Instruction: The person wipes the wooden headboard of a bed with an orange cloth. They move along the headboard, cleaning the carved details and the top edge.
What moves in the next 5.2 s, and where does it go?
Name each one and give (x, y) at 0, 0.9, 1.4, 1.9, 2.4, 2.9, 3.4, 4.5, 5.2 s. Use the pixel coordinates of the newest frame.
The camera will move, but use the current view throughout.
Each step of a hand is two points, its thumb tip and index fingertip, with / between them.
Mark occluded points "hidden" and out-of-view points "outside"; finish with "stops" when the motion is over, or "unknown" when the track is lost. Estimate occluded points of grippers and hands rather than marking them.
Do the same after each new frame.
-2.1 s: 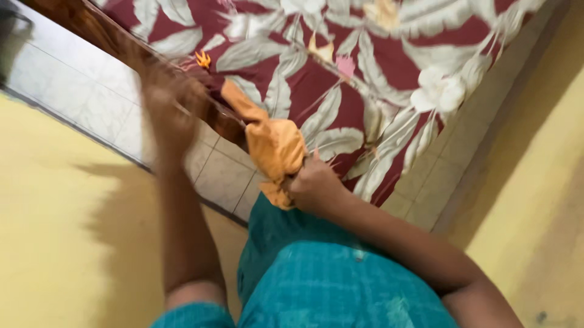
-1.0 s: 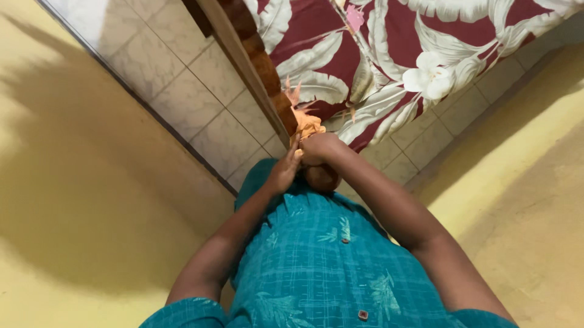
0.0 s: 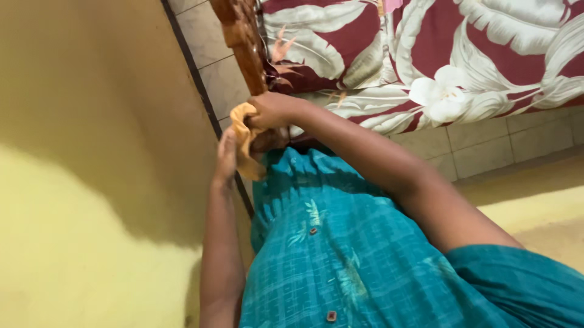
orange cloth: (245, 137) (264, 103) (267, 105) (268, 105) outside outside outside outside outside
maroon floral pillow: (321, 38) outside outside outside outside outside outside hidden hidden
left hand: (233, 130)/(242, 123) (266, 93)/(257, 103) (266, 93)/(257, 101) (266, 89)/(261, 100) outside outside outside outside outside
right hand: (253, 120)/(250, 107) (279, 79)/(266, 58) outside outside outside outside outside outside outside

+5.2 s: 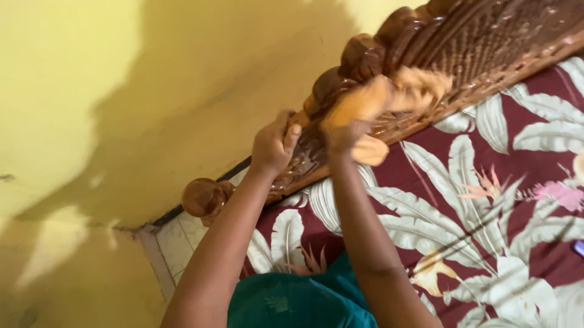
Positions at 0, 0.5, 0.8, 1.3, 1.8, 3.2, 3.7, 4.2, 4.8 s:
orange cloth: (379, 105) (375, 117) (404, 76) (345, 117) (267, 166) (230, 202) (226, 276) (242, 223) (254, 215)
left hand: (299, 125)/(294, 115) (299, 125)/(294, 116) (300, 126)/(292, 123) (186, 184)/(190, 181) (203, 175)/(205, 176) (192, 174)/(195, 173) (195, 172)/(198, 172) (201, 170)/(202, 181) (202, 169)/(202, 177)
right hand: (352, 94)/(380, 71) (374, 101)/(397, 83) (385, 79)/(392, 21) (338, 116)/(336, 91) (246, 181)/(242, 166) (225, 240)/(216, 225) (242, 255)/(225, 244) (221, 231)/(224, 209) (234, 229)/(223, 222)

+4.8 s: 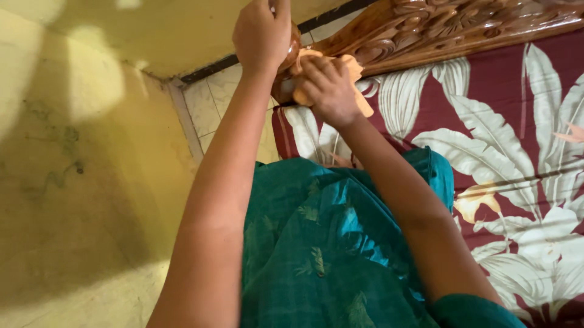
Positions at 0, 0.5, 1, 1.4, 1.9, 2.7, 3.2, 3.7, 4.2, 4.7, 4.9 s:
orange cloth: (330, 80) (316, 73) (299, 73) (292, 51) (282, 62) (227, 97) (270, 61) (294, 55) (281, 73) (277, 41) (281, 56)
left hand: outside/(275, 8) outside/(270, 12) outside (215, 48)/(234, 25) (231, 46)/(245, 32) (261, 76)/(256, 59) (297, 100)/(293, 94) (287, 47)/(252, 16) (269, 3)/outside (262, 43)/(261, 21) (246, 33)/(251, 15)
right hand: (300, 92)/(291, 79) (297, 94)/(285, 80) (296, 64)/(289, 22) (253, 64)/(241, 27) (258, 10)/(275, 1) (256, 99)/(251, 58) (323, 42)/(331, 2) (237, 28)/(246, 13) outside (277, 66)/(264, 31) (245, 33)/(249, 13)

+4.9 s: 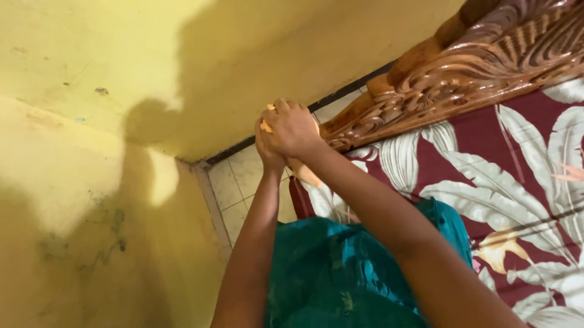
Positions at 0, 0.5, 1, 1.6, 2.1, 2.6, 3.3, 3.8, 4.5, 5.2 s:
orange cloth: (294, 141) (283, 143) (289, 150) (294, 147) (335, 169) (537, 54) outside outside (574, 3) (445, 107)
left hand: (266, 128)/(269, 115) (262, 121)/(270, 122) (274, 110)/(276, 111) (292, 151)/(269, 136) (333, 175)/(335, 171) (437, 73)/(435, 37) (470, 36)/(468, 15) (454, 65)/(431, 61) (480, 18)/outside (463, 9)/outside
right hand: (266, 129)/(269, 116) (263, 116)/(268, 115) (298, 113)/(305, 112) (304, 142)/(311, 134) (340, 188)/(339, 180) (557, 36)/outside outside outside (556, 2)/outside (407, 118)/(410, 108)

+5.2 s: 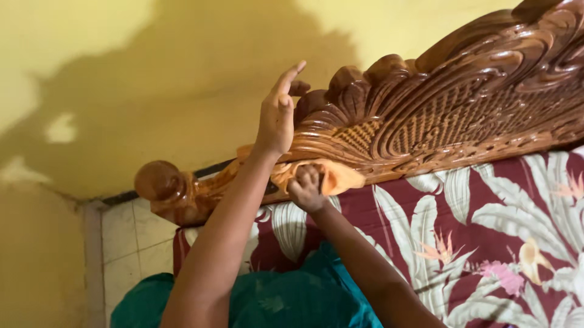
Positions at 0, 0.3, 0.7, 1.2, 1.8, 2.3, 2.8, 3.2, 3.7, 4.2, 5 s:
orange cloth: (321, 177) (340, 115) (308, 181) (309, 176) (313, 177) (385, 158) (382, 147) (395, 118) (327, 164) (286, 133) (242, 201)
left hand: (283, 98)/(298, 64) (245, 86)/(275, 61) (321, 126)/(300, 82) (323, 127)/(301, 93) (321, 134)/(304, 92) (317, 131)/(300, 97) (289, 114)/(292, 113) (285, 115)/(288, 113) (247, 166)/(244, 157) (224, 196)/(221, 180) (209, 234)/(212, 228)
right hand: (290, 182)/(292, 174) (352, 112)/(359, 103) (264, 196)/(258, 188) (297, 188)/(298, 186) (265, 185)/(271, 181) (380, 158)/(404, 146) (378, 149)/(398, 138) (390, 124)/(429, 107) (313, 169)/(319, 158) (268, 157)/(262, 135) (248, 207)/(238, 199)

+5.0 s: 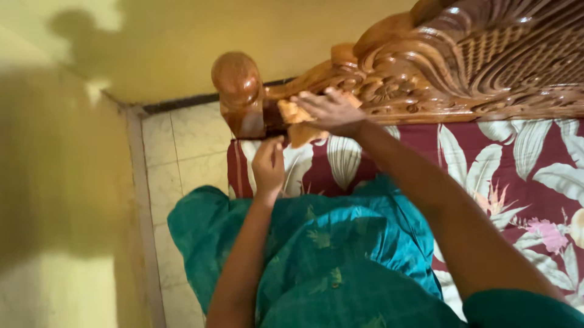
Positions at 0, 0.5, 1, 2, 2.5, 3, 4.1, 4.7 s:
orange cloth: (308, 117) (325, 121) (321, 131) (346, 136) (395, 133) (461, 101) (492, 139) (501, 103)
left hand: (278, 143)/(280, 138) (321, 71)/(315, 77) (313, 68)/(299, 88) (305, 71)/(298, 83) (297, 70)/(293, 80) (295, 26)/(311, 23) outside outside
right hand: (314, 124)/(305, 114) (310, 134)/(296, 124) (303, 145)/(288, 137) (348, 128)/(359, 121) (432, 105)/(425, 116) (497, 24)/(524, 7) (524, 62)/(564, 35) (528, 101)/(533, 101)

